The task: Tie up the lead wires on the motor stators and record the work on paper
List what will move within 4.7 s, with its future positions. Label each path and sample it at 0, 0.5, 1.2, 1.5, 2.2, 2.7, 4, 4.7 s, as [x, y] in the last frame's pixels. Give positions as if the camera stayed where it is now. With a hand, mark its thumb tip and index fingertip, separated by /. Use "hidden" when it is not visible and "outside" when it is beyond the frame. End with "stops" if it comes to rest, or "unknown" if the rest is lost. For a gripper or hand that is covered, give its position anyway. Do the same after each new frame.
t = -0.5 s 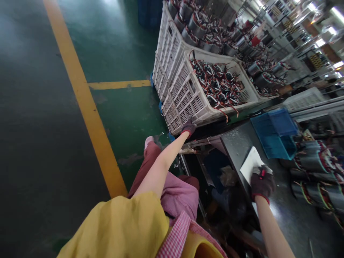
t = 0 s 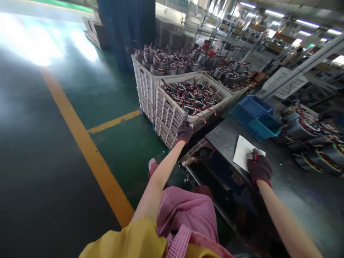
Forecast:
white paper notepad: [248, 155] [246, 155] [254, 166] [255, 166] [255, 163] stops
red and black pen: [255, 156] [252, 156] [262, 168] [264, 167] [271, 158] [277, 161] [274, 156] [274, 156]
right hand: [250, 155]/[253, 151] [248, 154]/[251, 149] [256, 166]/[254, 157] [259, 167]/[256, 158] [264, 152]/[261, 151] [264, 151]/[262, 152] [257, 148]/[257, 151] [258, 148]/[258, 151]

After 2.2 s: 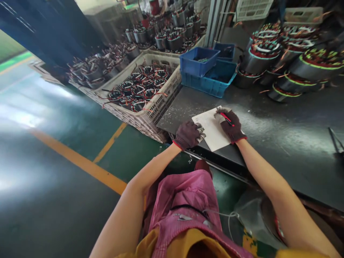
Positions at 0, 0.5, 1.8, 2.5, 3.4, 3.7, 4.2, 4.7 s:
red and black pen: [226, 117] [233, 117] [231, 111] [230, 112] [221, 124] [219, 125] [220, 125] [221, 124]
left hand: [203, 135]/[202, 132] [202, 136]/[202, 131] [203, 139]/[197, 137] [202, 141]/[200, 134] [199, 141]/[197, 138] stops
right hand: [215, 114]/[217, 113] [216, 112]/[219, 114] [212, 112]/[215, 114] [212, 112]/[215, 115] [207, 123]/[208, 126] stops

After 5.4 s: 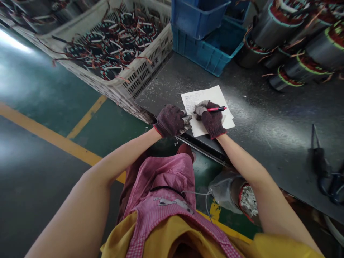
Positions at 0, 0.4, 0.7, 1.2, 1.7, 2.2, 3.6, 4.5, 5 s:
white paper notepad: [207, 110] [207, 111] [207, 110] [208, 109] [207, 110] [207, 111] [208, 113] [204, 120] [151, 140]
red and black pen: [212, 110] [212, 109] [212, 109] [213, 109] [216, 108] [221, 107] hidden [208, 111] [158, 132]
right hand: [196, 107]/[196, 111] [198, 107]/[197, 111] [198, 106]/[197, 110] [199, 106]/[198, 110] [200, 105]/[200, 109] [204, 102]/[205, 107] unknown

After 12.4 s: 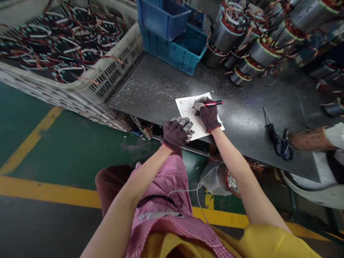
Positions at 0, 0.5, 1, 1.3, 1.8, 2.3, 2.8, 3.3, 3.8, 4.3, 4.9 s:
red and black pen: [210, 104] [211, 104] [212, 105] [214, 104] [216, 103] [215, 104] [221, 105] [216, 107] stops
right hand: [192, 102]/[192, 103] [194, 103]/[195, 105] [194, 103]/[197, 105] [197, 101]/[199, 103] [199, 98]/[201, 101] [198, 97]/[200, 99] [203, 104]/[205, 104] [202, 105]/[202, 105] stops

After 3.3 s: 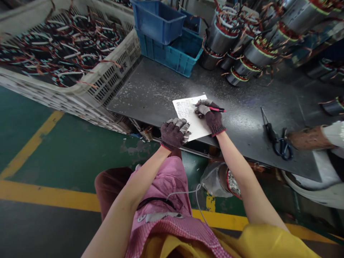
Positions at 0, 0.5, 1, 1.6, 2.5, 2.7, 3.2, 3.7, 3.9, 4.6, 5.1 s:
red and black pen: [213, 108] [213, 108] [213, 108] [213, 108] [214, 108] [215, 108] [218, 108] [222, 123] [224, 124] [225, 122] [215, 119]
left hand: [188, 133]/[188, 127] [189, 132]/[188, 127] [189, 132]/[189, 125] [189, 133]/[188, 128] [189, 133]/[188, 127] [189, 133]/[188, 128] [187, 133]/[189, 126] [197, 138]/[196, 127] [200, 144]/[201, 127] [193, 131]/[192, 122] [187, 125]/[188, 122]
right hand: [198, 106]/[199, 106] [197, 107]/[199, 108] [198, 108]/[199, 108] [198, 107]/[199, 108] [199, 107]/[200, 108] [200, 107]/[200, 108] [208, 100]/[208, 99] [212, 122]/[218, 113] [211, 120]/[218, 115] [214, 109]/[211, 111] [210, 110]/[210, 101]

